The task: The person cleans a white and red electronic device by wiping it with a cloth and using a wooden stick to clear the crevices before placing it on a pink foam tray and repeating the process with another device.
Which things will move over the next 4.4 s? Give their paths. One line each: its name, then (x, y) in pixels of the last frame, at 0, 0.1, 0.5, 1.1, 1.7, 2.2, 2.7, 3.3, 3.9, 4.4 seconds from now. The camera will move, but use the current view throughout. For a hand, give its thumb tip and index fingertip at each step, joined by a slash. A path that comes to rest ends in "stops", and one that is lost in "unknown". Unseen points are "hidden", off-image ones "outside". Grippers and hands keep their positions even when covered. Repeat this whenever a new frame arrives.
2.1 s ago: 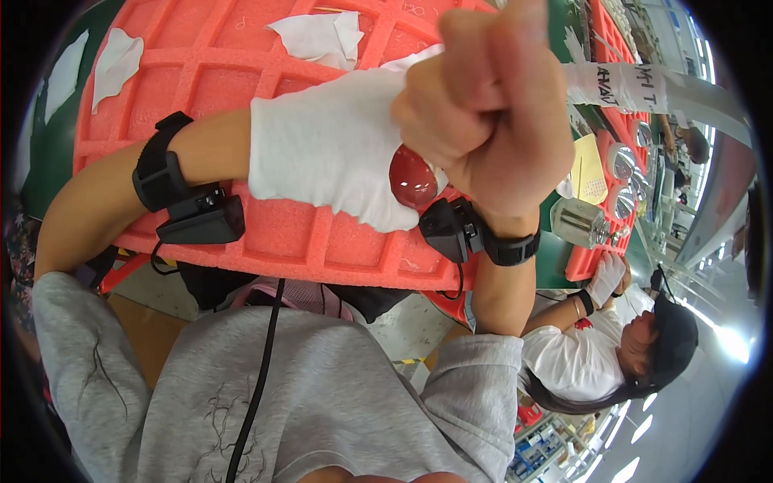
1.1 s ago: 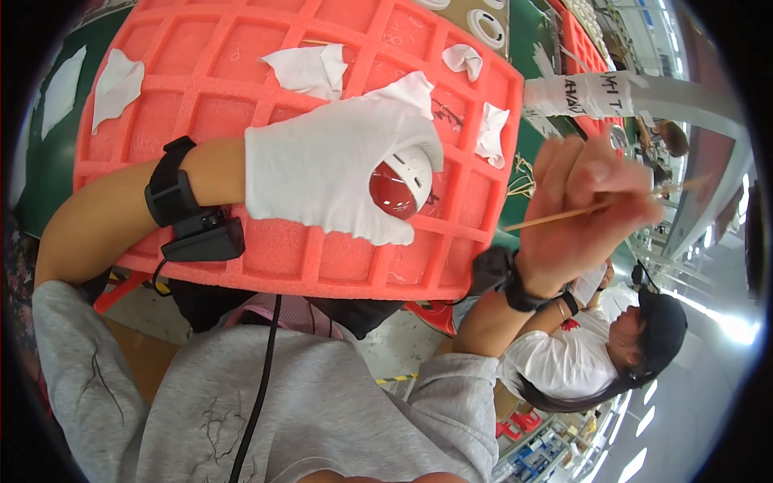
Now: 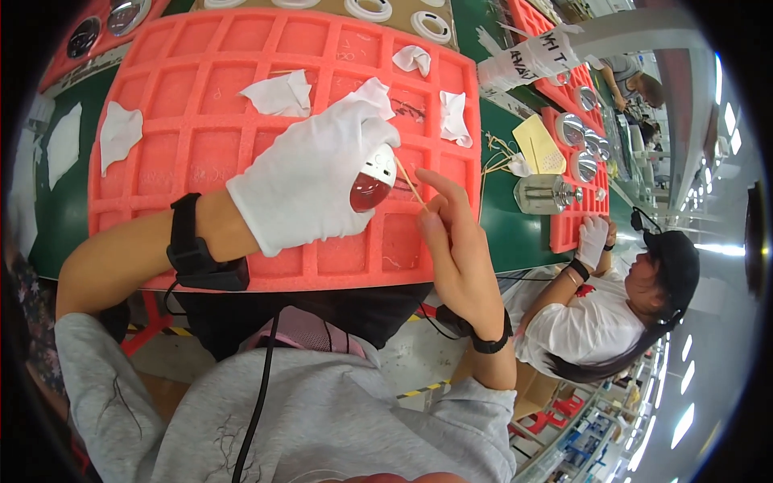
white device with clear reddish dome: (374, 179) (378, 177) (364, 179) (356, 187) (355, 201) (354, 201) (353, 193) (359, 200) (364, 198) (365, 190)
thin wooden stick: (414, 190) (413, 189) (390, 188) (382, 192) (376, 202) (377, 200) (387, 201) (381, 200) (383, 197) (375, 189)
left hand: (369, 195)/(397, 148) (368, 191)/(397, 146) (363, 213)/(399, 169) (362, 204)/(394, 174) (363, 209)/(401, 175) (362, 206)/(401, 174) (362, 214)/(395, 172) (360, 208)/(399, 173) stops
right hand: (430, 218)/(422, 185) (430, 214)/(419, 190) (403, 196)/(396, 194) (394, 197)/(391, 205) (388, 206)/(399, 226) (389, 202)/(413, 228) (398, 198)/(408, 223) (389, 200)/(405, 229) (388, 198)/(414, 235) (384, 192)/(417, 235)

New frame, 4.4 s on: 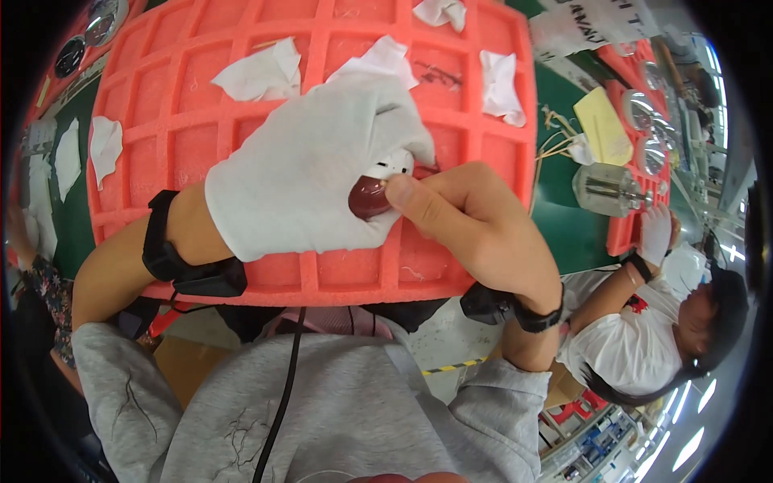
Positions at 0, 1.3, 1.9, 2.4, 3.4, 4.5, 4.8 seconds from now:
white device with clear reddish dome: (377, 182) (354, 159) (345, 156) (352, 165) (351, 152) (346, 189) (351, 168)
thin wooden stick: (384, 184) outside (389, 62) (397, 48) (417, 17) (419, 48) (418, 46)
left hand: (373, 204)/(416, 161) (390, 126)/(388, 133) (362, 73)/(377, 32) (372, 95)/(390, 96) (374, 186)/(386, 123) (351, 232)/(406, 181) (352, 233)/(394, 200)
right hand: (393, 188)/(438, 239) (393, 5)/(444, 52) (371, 46)/(377, 91) (503, 105)/(503, 114) (391, 40)/(440, 75) (381, 38)/(408, 83) (379, 40)/(404, 86)

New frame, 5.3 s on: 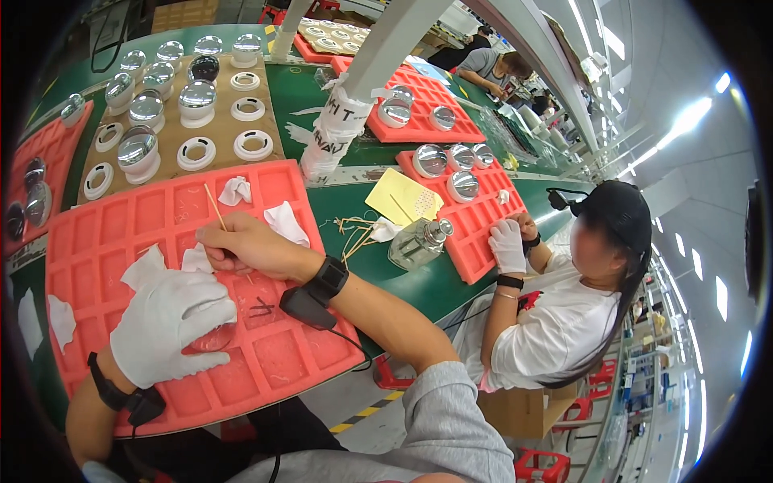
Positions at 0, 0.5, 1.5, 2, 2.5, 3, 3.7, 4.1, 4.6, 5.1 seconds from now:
white device with clear reddish dome: (213, 326) (225, 314) (208, 315) (207, 322) stops
left hand: (220, 360)/(225, 316) (222, 357)/(219, 324) (210, 351)/(207, 321) (214, 357)/(222, 318) (215, 354)/(213, 324) (218, 353)/(217, 325) (218, 355)/(218, 328) (221, 353)/(223, 322) stops

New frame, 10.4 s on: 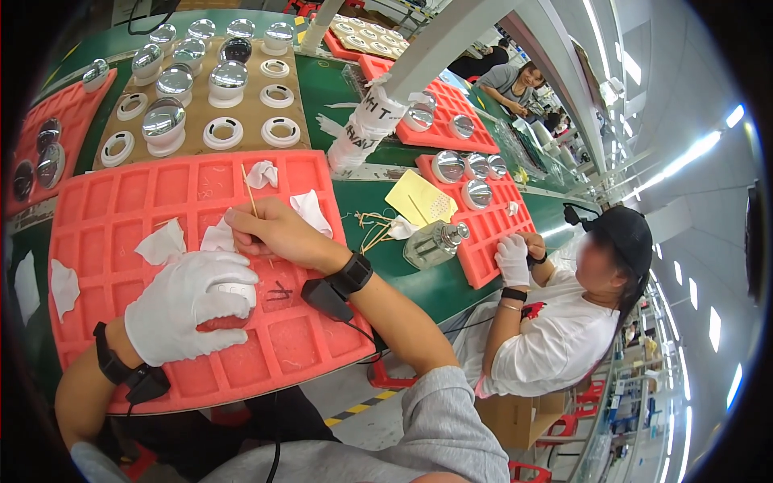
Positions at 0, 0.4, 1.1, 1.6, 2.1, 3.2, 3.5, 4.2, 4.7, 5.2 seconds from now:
thin wooden stick: (255, 213) (254, 212) (254, 212) (254, 211) (255, 210) (260, 210) (288, 204) (259, 235) stops
left hand: (239, 338)/(243, 309) (239, 339)/(239, 313) (246, 309)/(235, 287) (244, 298)/(228, 284) (239, 292)/(202, 287) (231, 280)/(238, 279) (231, 274)/(222, 278) (217, 270)/(218, 280) (216, 270)/(213, 279) (220, 270)/(222, 279)

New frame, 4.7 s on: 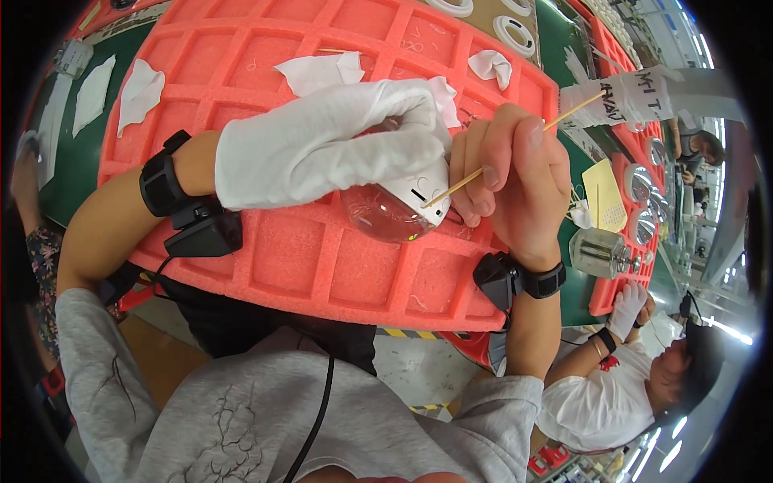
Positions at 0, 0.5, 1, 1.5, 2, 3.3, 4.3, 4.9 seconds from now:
white device with clear reddish dome: (399, 197) (397, 197) (397, 199) (397, 199) (396, 198) (402, 188) (412, 195) (426, 212)
thin wooden stick: (516, 147) (515, 148) (508, 153) (513, 151) (509, 159) (507, 142) (536, 127) (533, 120)
left hand: (438, 153)/(395, 157) (429, 153)/(409, 164) (431, 153)/(415, 166) unknown
right hand: (541, 113)/(490, 175) (542, 113)/(493, 174) (534, 120)/(489, 179) (541, 116)/(495, 179) (535, 122)/(490, 187) (521, 115)/(473, 167) (575, 101)/(534, 137) (557, 99)/(510, 134)

